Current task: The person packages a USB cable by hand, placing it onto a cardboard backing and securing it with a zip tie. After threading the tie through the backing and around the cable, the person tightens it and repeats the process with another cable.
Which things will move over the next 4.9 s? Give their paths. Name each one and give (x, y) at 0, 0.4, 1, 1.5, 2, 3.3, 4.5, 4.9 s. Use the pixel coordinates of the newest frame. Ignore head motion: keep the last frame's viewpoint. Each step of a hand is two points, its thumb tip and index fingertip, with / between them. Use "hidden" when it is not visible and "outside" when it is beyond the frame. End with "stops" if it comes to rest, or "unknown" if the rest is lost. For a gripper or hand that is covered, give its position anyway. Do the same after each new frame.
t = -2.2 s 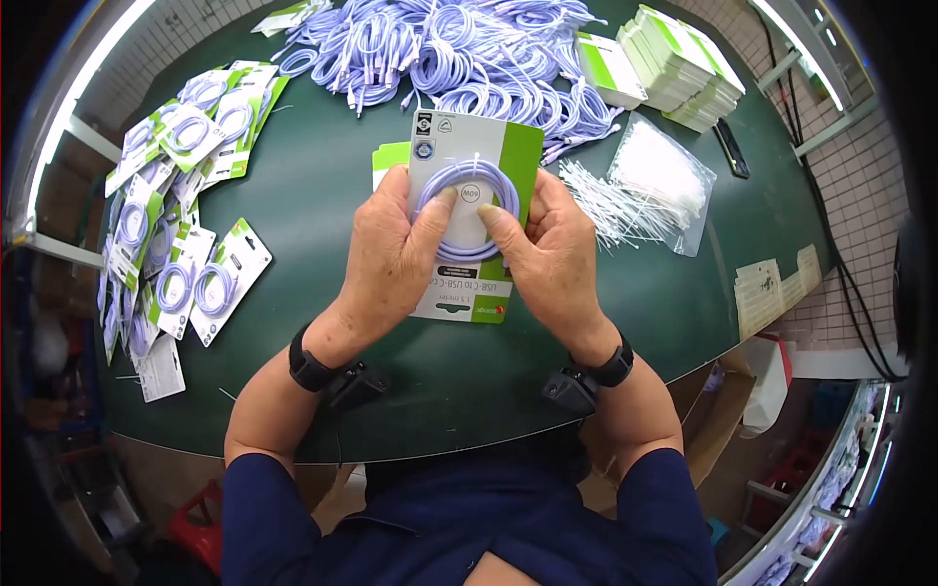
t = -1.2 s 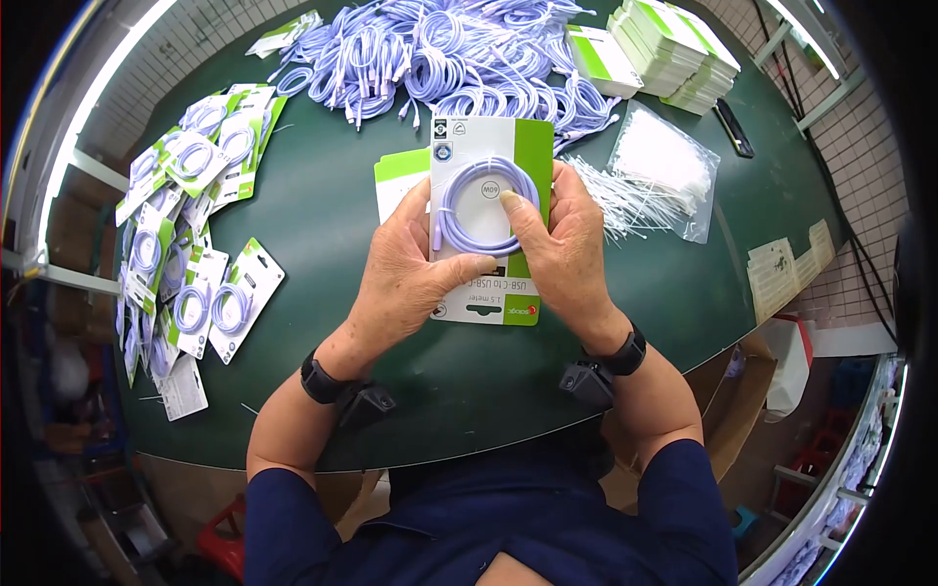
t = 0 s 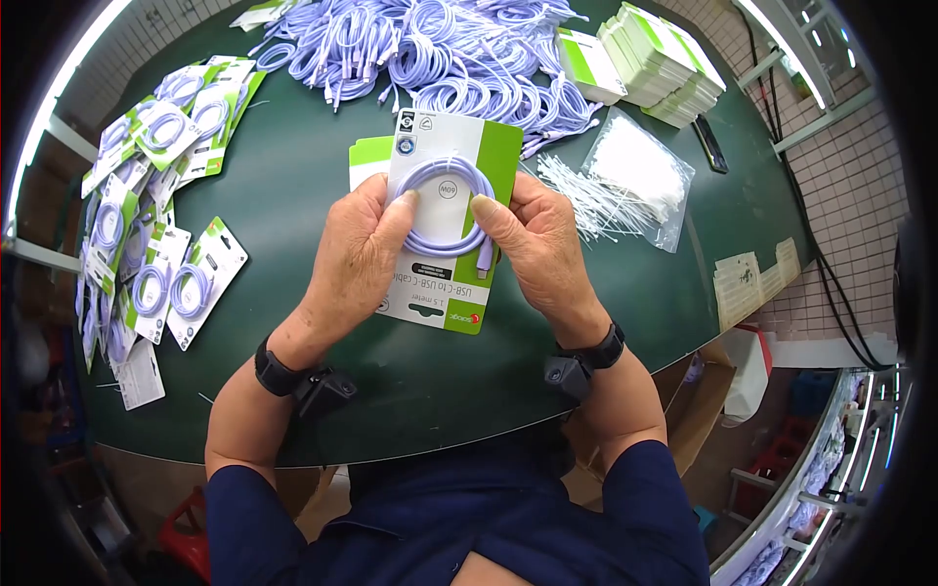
green and white card with purple cable attached: (448, 220) (462, 240) (458, 118) (410, 119) (459, 191) (467, 173) (482, 165) (450, 169)
left hand: (412, 194)/(431, 194) (423, 206)/(441, 207) (403, 163)/(381, 99) (411, 144)/(400, 124) (443, 195)/(438, 168) (436, 184)/(441, 147) (402, 170)/(377, 125) (437, 215)/(448, 196)
right hand: (474, 200)/(458, 189) (510, 182)/(486, 176) (502, 212)/(495, 184) (459, 237)/(452, 195) (477, 215)/(483, 168) (490, 195)/(493, 153) (501, 182)/(509, 144) (498, 193)/(507, 143)

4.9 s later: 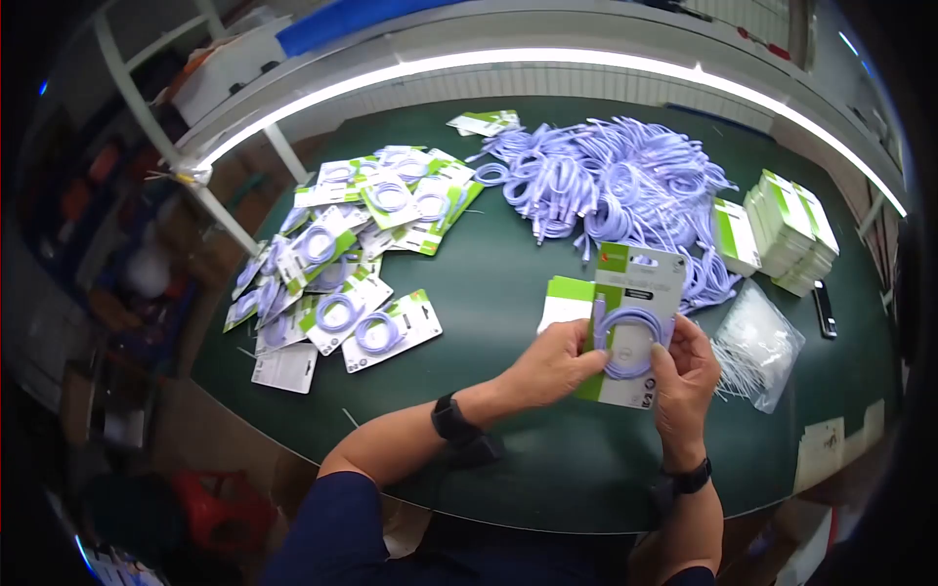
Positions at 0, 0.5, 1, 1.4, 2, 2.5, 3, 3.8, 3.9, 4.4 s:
green and white card with purple cable attached: (632, 325) (454, 172) (315, 243) (328, 245) stops
coiled purple USB cable: hidden hidden (628, 263) (628, 263) (643, 263) (646, 302) (644, 326) (641, 325) (640, 324) (630, 342)
left hand: (608, 351)/(617, 339) (443, 193)/(444, 197) (369, 226)/(370, 226) (585, 263)/(575, 256) (625, 251)/(609, 253) (617, 305)/(630, 310) (590, 316)/(620, 330) (608, 323)/(624, 315) (600, 315)/(615, 301) (590, 316)/(625, 306)
right hand: (651, 345)/(664, 310) (639, 347)/(640, 324) (616, 361)/(616, 342) (618, 359)/(617, 343) (621, 359)/(619, 349) (629, 359)/(608, 348) (631, 364)/(625, 360) (659, 345)/(646, 323) (654, 348)/(642, 324) (660, 353)/(645, 322)

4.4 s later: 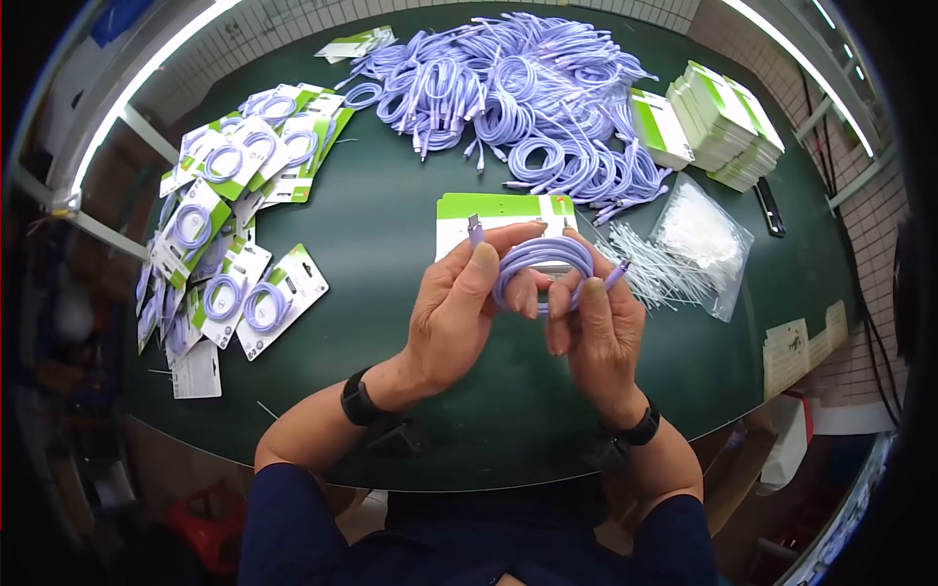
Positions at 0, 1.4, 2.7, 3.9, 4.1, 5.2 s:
coiled purple USB cable: (544, 274) (523, 305) (559, 266) (563, 321) (572, 314) (631, 248)
green and white backing card: (506, 223) (506, 223) (506, 223) (506, 223) (506, 223) (521, 235)
left hand: (482, 246)/(532, 223) (509, 297)/(529, 276) (545, 326)/(582, 282) (528, 368)/(556, 363) (536, 362)/(572, 359) (496, 282)/(509, 201)
right hand: (590, 279)/(564, 238) (534, 295)/(537, 310) (566, 269)/(565, 232) (565, 373)/(557, 327) (577, 370)/(571, 334) (614, 279)/(614, 260)

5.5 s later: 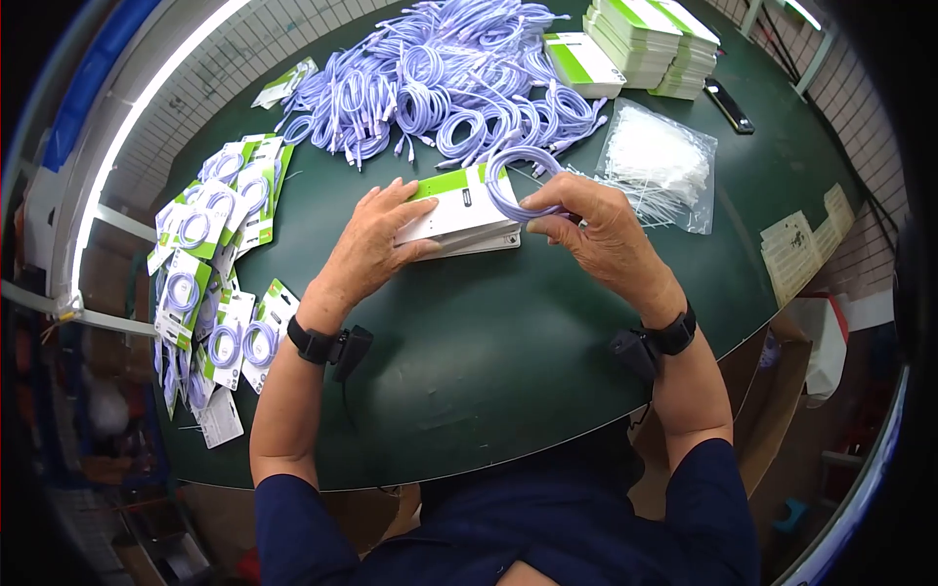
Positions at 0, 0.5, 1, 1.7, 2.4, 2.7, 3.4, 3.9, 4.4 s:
coiled purple USB cable: (525, 183) (467, 235) (462, 240) (428, 285) (423, 274) (428, 271) (430, 267) stops
green and white backing card: (451, 207) (461, 313) (427, 312) (424, 301) (410, 288) (415, 287) (409, 285) (412, 283) (415, 277)
left hand: (427, 246)/(428, 199) (440, 322)/(444, 313) (455, 354)/(448, 334) (423, 329)/(445, 310) (428, 302)/(420, 241) (420, 276)/(416, 242) (413, 268)/(428, 261) (426, 278)/(426, 262) (425, 275)/(423, 259)
right hand: (536, 224)/(529, 205) (487, 278)/(483, 260) (468, 284)/(463, 272) (457, 333)/(441, 318) (448, 327)/(437, 307) (446, 325)/(436, 299) (451, 317)/(438, 297) stops

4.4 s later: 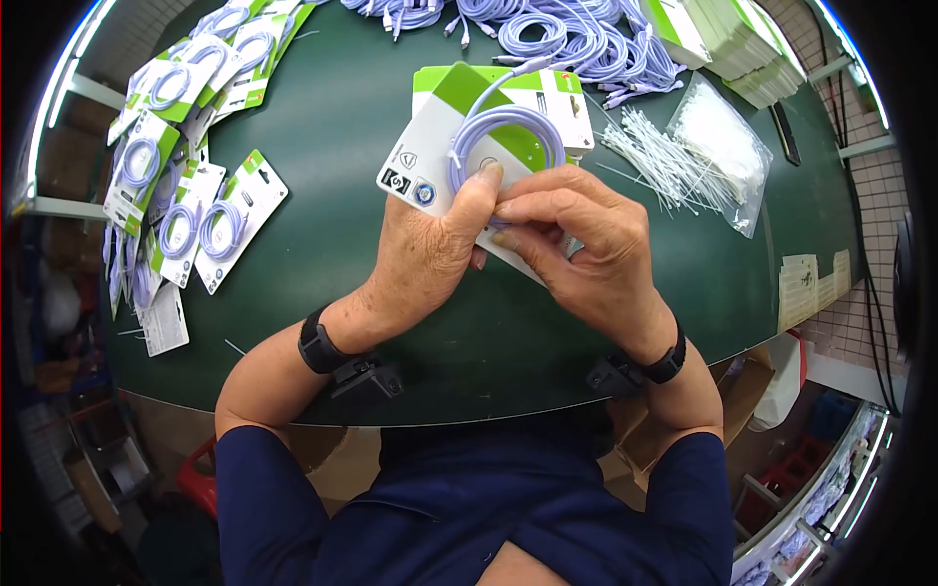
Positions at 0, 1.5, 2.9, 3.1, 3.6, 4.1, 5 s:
coiled purple USB cable: (506, 161) (470, 175) (644, 408) (643, 423) (645, 430) (647, 431) (667, 396)
green and white backing card: (490, 173) (479, 177) (566, 333) (562, 350) (557, 357) (554, 358) (562, 340)
white zip tie: hidden (677, 108) (627, 158) (661, 203) (619, 284) (590, 286) (571, 245)
left hand: (495, 175)/(486, 153) (457, 178)/(444, 148) (528, 329)/(589, 316) (525, 345)/(584, 331) (526, 351)/(583, 343) (525, 351)/(581, 343) (546, 332)/(597, 307)
right hand: (507, 234)/(506, 212) (667, 139)/(669, 129) (637, 163)/(631, 165) (638, 202)/(639, 186) (586, 294)/(597, 274) (573, 299)/(576, 283) (569, 259)/(555, 211)

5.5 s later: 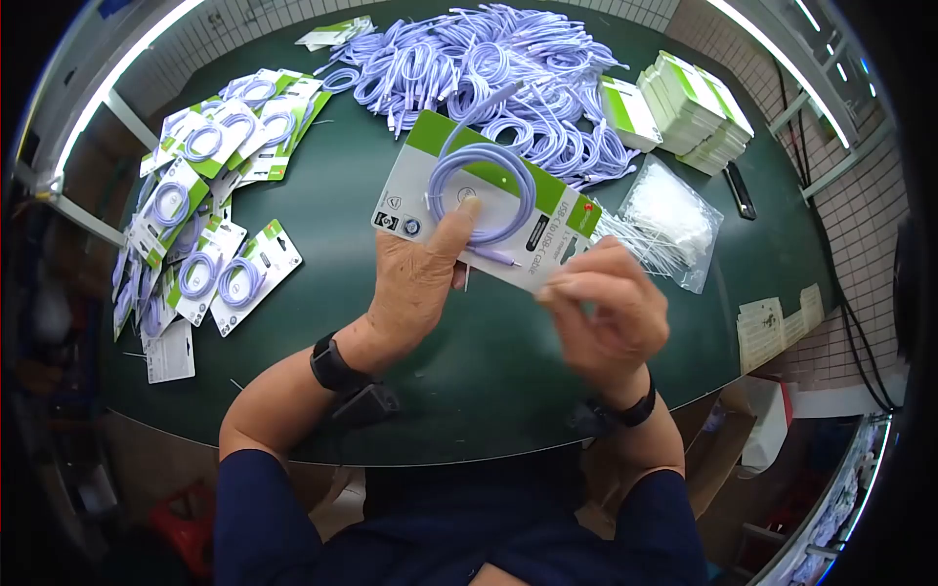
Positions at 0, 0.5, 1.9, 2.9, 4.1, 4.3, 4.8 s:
coiled purple USB cable: (481, 193) (513, 190) (509, 186) (510, 180) (516, 187) (527, 195) (530, 195)
green and white backing card: (484, 202) (516, 187) (506, 192) (505, 178) (513, 184) (523, 190) (524, 191)
white zip tie: (466, 277) (506, 253) (502, 247) (510, 280) (496, 284) (539, 247) (524, 221)
left hand: (481, 213)/(480, 211) (501, 201)/(492, 184) (492, 205)/(484, 182) (490, 190)/(481, 163) (493, 192)/(489, 169) (504, 203)/(498, 180) (507, 210)/(509, 194)
right hand: (547, 284)/(565, 275) (521, 264)/(519, 254) (513, 240)/(514, 231) (506, 261)/(512, 251) (494, 273)/(502, 265) (515, 259)/(532, 245) (531, 236)/(528, 219)

